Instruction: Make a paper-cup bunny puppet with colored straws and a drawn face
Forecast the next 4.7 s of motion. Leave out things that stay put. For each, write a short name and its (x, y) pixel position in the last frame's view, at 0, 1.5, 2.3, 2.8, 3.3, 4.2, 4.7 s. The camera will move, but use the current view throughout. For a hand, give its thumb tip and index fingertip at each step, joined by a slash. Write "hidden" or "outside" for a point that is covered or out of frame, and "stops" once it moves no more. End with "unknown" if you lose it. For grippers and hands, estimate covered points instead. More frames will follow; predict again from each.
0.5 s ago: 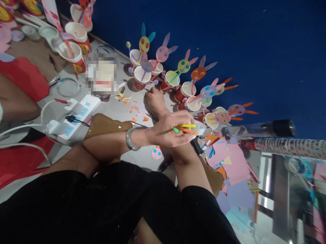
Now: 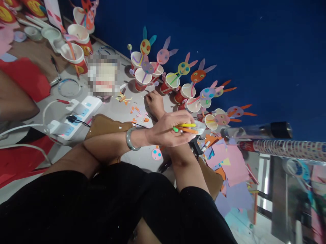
bunch of colored straws: (180, 129) (181, 130) (182, 131) (181, 130) (162, 101) (159, 97) (160, 95)
roll of clear tape: (199, 127) (199, 129) (199, 129) (199, 128) (186, 99) (183, 93) (182, 95)
left hand: (194, 134)/(186, 133) (192, 134)/(185, 134) (192, 134)/(185, 135) (192, 133)/(185, 135) (188, 101)/(173, 106) (186, 89)/(168, 98) (181, 91)/(169, 98)
right hand: (148, 96)/(144, 97) (142, 96)/(140, 97) (154, 91)/(152, 91) (152, 87)/(151, 88) unknown

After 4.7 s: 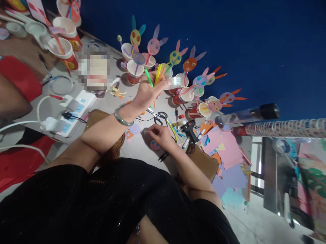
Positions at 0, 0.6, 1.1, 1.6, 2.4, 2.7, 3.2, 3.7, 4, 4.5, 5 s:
bunch of colored straws: (153, 84) (154, 87) (155, 86) (154, 85) (152, 82) (151, 82) (152, 83) (156, 91) (160, 98) (164, 102) (166, 103)
roll of clear tape: (175, 83) (173, 84) (173, 84) (173, 83) (171, 80) (170, 79) (170, 79) (174, 88) (179, 98) (184, 107) (185, 113)
left hand: (173, 79)/(163, 86) (171, 80)/(164, 85) (172, 79)/(162, 85) (175, 75)/(162, 84) (173, 70)/(160, 81) (174, 70)/(160, 81) (172, 71)/(159, 81) (171, 81)/(163, 88) (173, 87)/(166, 95) (182, 96)/(170, 104) (185, 103)/(182, 107)
right hand: (148, 130)/(148, 133) (142, 138)/(142, 141) (151, 131)/(149, 129) (140, 138)/(140, 140) (156, 107)/(155, 109) (153, 107)/(152, 109) (154, 110)/(154, 113) (139, 152)/(134, 153) (142, 151)/(136, 150) (169, 134)/(178, 134) (184, 118)/(189, 113)

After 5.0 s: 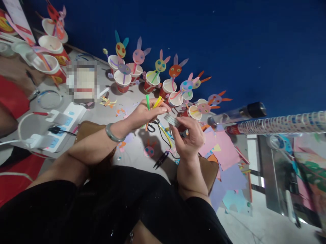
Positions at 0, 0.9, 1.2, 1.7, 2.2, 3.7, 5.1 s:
bunch of colored straws: (152, 110) (152, 113) (153, 112) (149, 113) (148, 117) (150, 117) (154, 123)
roll of clear tape: (171, 119) (172, 118) (171, 119) (166, 129) (165, 129) (166, 131) (174, 130)
left hand: (169, 110)/(168, 114) (173, 116)/(165, 115) (172, 118)/(163, 116) (169, 121)/(161, 118) (163, 123)/(159, 122) (164, 127)/(161, 123) (163, 121)/(166, 119)
right hand: (171, 124)/(174, 120) (172, 123)/(174, 118) (171, 125)/(174, 121) (169, 141)/(169, 119) (165, 132)/(159, 122) (163, 129)/(165, 130) (172, 129)/(171, 130)

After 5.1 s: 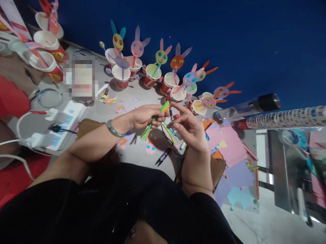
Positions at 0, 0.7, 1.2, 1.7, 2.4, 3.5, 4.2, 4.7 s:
bunch of colored straws: (155, 120) (154, 122) (155, 122) (156, 123) (157, 121) (161, 132) (162, 133) (158, 140)
roll of clear tape: (176, 127) (175, 128) (176, 128) (178, 128) (181, 128) (181, 130) (181, 131) (183, 137)
left hand: (165, 117)/(167, 115) (170, 110)/(169, 117) (169, 112)/(169, 118) (171, 112)/(169, 119) (170, 109)/(169, 116) (184, 131)/(174, 136) (182, 134)/(173, 139) (182, 141)/(170, 147)
right hand: (173, 125)/(172, 126) (170, 129)/(170, 131) (171, 129)/(172, 131) (174, 130)/(175, 130) (179, 120)/(179, 122) (177, 121)/(174, 121) (177, 122)/(174, 121) (177, 133)/(173, 130)

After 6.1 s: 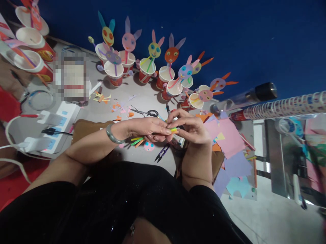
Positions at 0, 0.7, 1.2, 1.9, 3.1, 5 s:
bunch of colored straws: (155, 136) (154, 128) (154, 124) (154, 118) (154, 115) hidden
roll of clear tape: (179, 129) (176, 117) (173, 118) (171, 114) (171, 115) (171, 112)
left hand: (175, 135)/(168, 140) (176, 125)/(166, 132) (172, 119)/(167, 128) (169, 110)/(164, 116) (169, 107)/(161, 109) unknown
right hand: (173, 133)/(167, 128) (169, 126)/(168, 110) (164, 122)/(162, 110) (170, 113)/(166, 110) (173, 113)/(171, 111) (170, 113)/(171, 105)

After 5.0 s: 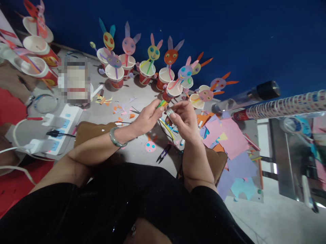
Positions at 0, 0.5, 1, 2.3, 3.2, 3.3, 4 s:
bunch of colored straws: hidden hidden (148, 112) (152, 122) (157, 130) stops
roll of clear tape: (171, 113) (171, 112) (177, 113) (168, 120) (172, 112) (170, 112) (169, 109)
right hand: (170, 114)/(171, 106) (171, 113)/(172, 119) (173, 121)/(177, 117) (164, 129)/(169, 122) (171, 113)/(173, 116) (171, 111)/(171, 115) (164, 118)/(165, 113)

